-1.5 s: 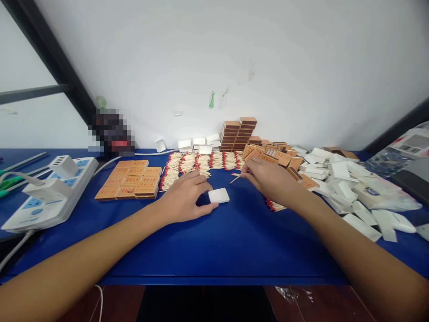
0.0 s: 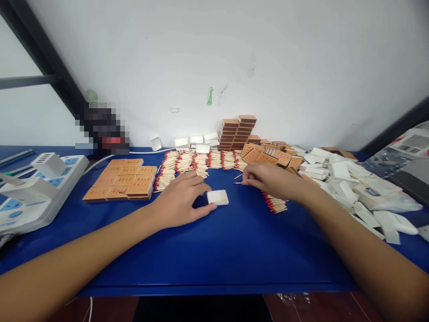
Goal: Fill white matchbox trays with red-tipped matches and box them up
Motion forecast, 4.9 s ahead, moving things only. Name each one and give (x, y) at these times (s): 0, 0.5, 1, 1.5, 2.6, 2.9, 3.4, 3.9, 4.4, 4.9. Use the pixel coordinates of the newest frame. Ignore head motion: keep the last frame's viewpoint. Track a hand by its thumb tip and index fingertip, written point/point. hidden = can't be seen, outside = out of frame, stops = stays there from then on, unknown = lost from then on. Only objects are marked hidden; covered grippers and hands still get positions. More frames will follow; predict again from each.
red-tipped match: (241, 182) (240, 179) (218, 197) (219, 201) hidden hidden hidden hidden hidden hidden
red-tipped match: hidden hidden hidden (240, 173) (240, 173) (240, 173) (240, 175) (219, 192) (220, 200) (220, 201)
right hand: (243, 180)/(247, 185) (244, 176)/(247, 181) (225, 192)/(225, 196) (244, 166)/(248, 172) (249, 170)/(251, 174) (247, 171)/(251, 175) (242, 174)/(248, 176) (226, 188)/(228, 191) (225, 190)/(227, 193) (243, 172)/(250, 178)

